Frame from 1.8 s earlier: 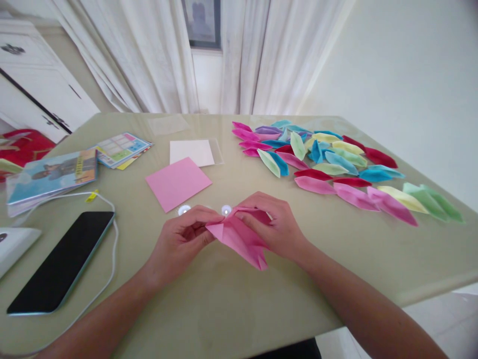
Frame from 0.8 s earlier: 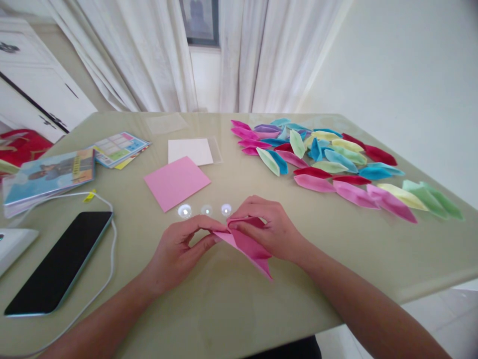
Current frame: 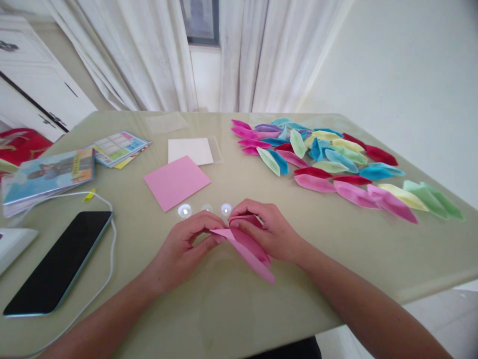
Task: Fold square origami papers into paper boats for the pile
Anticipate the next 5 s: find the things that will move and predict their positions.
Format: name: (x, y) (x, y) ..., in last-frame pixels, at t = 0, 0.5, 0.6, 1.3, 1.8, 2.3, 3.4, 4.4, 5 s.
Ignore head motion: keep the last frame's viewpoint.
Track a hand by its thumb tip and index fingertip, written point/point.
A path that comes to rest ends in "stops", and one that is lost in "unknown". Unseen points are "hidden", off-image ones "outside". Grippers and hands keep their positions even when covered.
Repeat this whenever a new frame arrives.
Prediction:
partly folded pink origami paper: (247, 246) (249, 253) (250, 256) (243, 258) (246, 254) (247, 255) (245, 267) (232, 257) (229, 255)
left hand: (223, 234)/(228, 235) (220, 230)/(222, 229) (219, 230)/(222, 227) (224, 233)/(222, 228) (221, 236)/(227, 237) (220, 238)/(230, 236) (225, 237)/(227, 227) (220, 232)/(221, 228) (215, 227)/(218, 226)
right hand: (232, 220)/(229, 222) (234, 224)/(230, 220) (233, 225)/(230, 224) (230, 226)/(233, 224) (229, 232)/(228, 231) (227, 232)/(232, 231) (229, 230)/(230, 231) (229, 230)/(228, 227) (227, 233)/(228, 235)

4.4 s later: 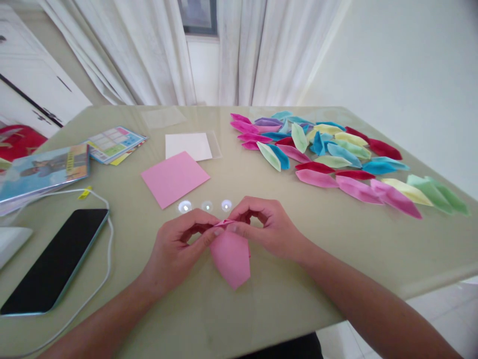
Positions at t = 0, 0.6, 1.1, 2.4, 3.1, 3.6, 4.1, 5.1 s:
partly folded pink origami paper: (232, 254) (229, 253) (228, 248) (240, 248) (242, 249) (243, 245) stops
left hand: (219, 229)/(221, 225) (213, 224)/(217, 223) (210, 216)/(211, 218) (216, 229)/(222, 227) (221, 225)/(226, 224) (221, 226)/(224, 222) (220, 222)/(226, 222) (218, 225)/(226, 216)

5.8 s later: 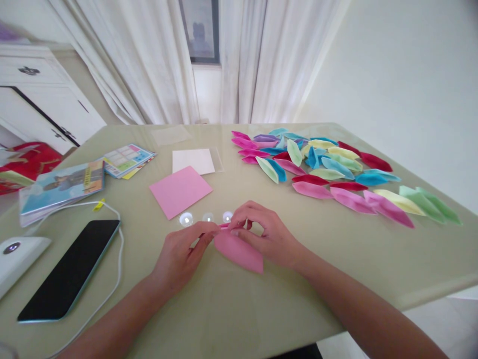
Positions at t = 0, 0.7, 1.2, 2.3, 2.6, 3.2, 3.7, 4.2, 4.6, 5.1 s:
partly folded pink origami paper: (238, 249) (243, 252) (245, 254) (240, 245) (238, 242) (226, 219) (227, 228) (225, 218) (225, 217) (225, 212)
left hand: (213, 232)/(219, 231) (219, 234)/(226, 233) (219, 233)/(226, 233) (223, 235)/(226, 226) (225, 237)/(229, 232) (222, 229)/(217, 234) (229, 243)/(226, 251) (218, 223)/(222, 236) (219, 225)/(220, 233) (222, 226)/(219, 225)
right hand: (234, 230)/(229, 230) (232, 231)/(230, 235) (230, 236)/(228, 234) (234, 229)/(237, 225) (234, 227)/(232, 229) (239, 215)/(242, 219) (241, 216)/(242, 224) (244, 208)/(249, 221) (245, 205)/(243, 215) (239, 210)/(241, 213)

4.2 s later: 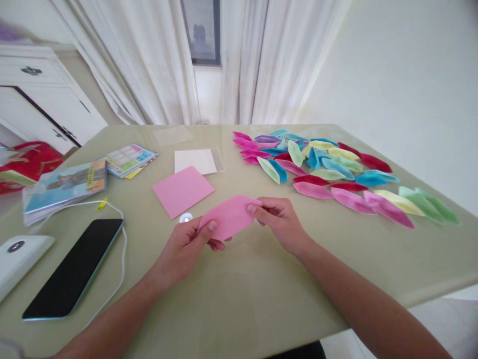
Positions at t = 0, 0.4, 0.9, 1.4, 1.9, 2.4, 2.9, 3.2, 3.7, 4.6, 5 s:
partly folded pink origami paper: (228, 217) (228, 216) (228, 211) (232, 206) (232, 208) (235, 218) (231, 224) (231, 225) (231, 230) (239, 249) (244, 250)
left hand: (221, 222)/(225, 235) (222, 224)/(223, 232) (225, 225)/(222, 224) (212, 211)/(218, 208) (217, 216)/(220, 213) (226, 232)/(227, 223) (219, 227)/(223, 224) (217, 225)/(222, 224) (222, 230)/(227, 227) (228, 238)/(226, 235) (226, 235)/(230, 230)
right hand: (247, 207)/(252, 220) (248, 204)/(246, 214) (242, 209)/(244, 212) (248, 202)/(243, 196) (251, 202)/(247, 203) (250, 201)/(242, 197) (238, 236)/(228, 236) (239, 237)/(230, 233) (234, 239)/(235, 238) (239, 235)/(234, 234) (238, 228)/(237, 228)

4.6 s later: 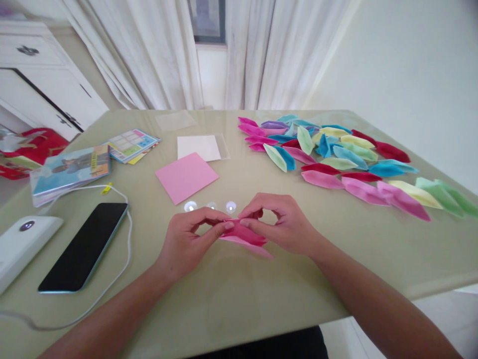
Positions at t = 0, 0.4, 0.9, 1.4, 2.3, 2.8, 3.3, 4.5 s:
partly folded pink origami paper: (243, 235) (249, 237) (253, 248) (250, 244) (250, 240) (255, 246) (256, 246) (237, 216)
left hand: (232, 225)/(231, 222) (230, 222)/(235, 217) (235, 225)/(238, 221) (234, 229)/(239, 229) (235, 230)/(240, 225) (234, 225)/(243, 232) (236, 230)/(243, 226) (226, 214)/(225, 217)
right hand: (244, 222)/(239, 220) (243, 215)/(242, 215) (238, 218)/(239, 221) (240, 219)/(238, 223) (236, 249)/(233, 221) (238, 227)/(243, 231) (238, 224)/(239, 226) (241, 215)/(241, 218)

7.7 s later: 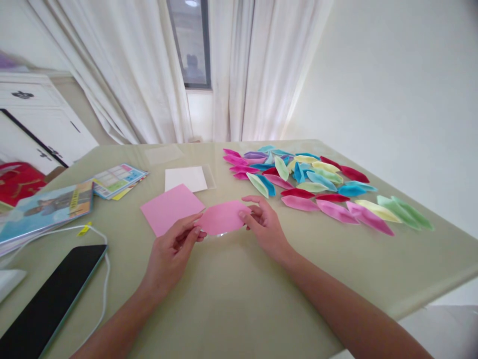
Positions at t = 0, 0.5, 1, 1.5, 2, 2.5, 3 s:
partly folded pink origami paper: (223, 217) (222, 223) (220, 227) (220, 229) (220, 230) stops
left hand: (201, 230)/(201, 217) (204, 234)/(206, 227) (204, 234)/(208, 236) (203, 236)/(205, 235) (205, 244)/(211, 235) (199, 242)/(207, 234) (205, 243)/(208, 237)
right hand: (239, 212)/(240, 202) (236, 221)/(235, 213) (232, 230)/(225, 232) (233, 226)/(236, 237) (236, 230)/(236, 232) (230, 244)/(233, 233) (233, 242)/(231, 236)

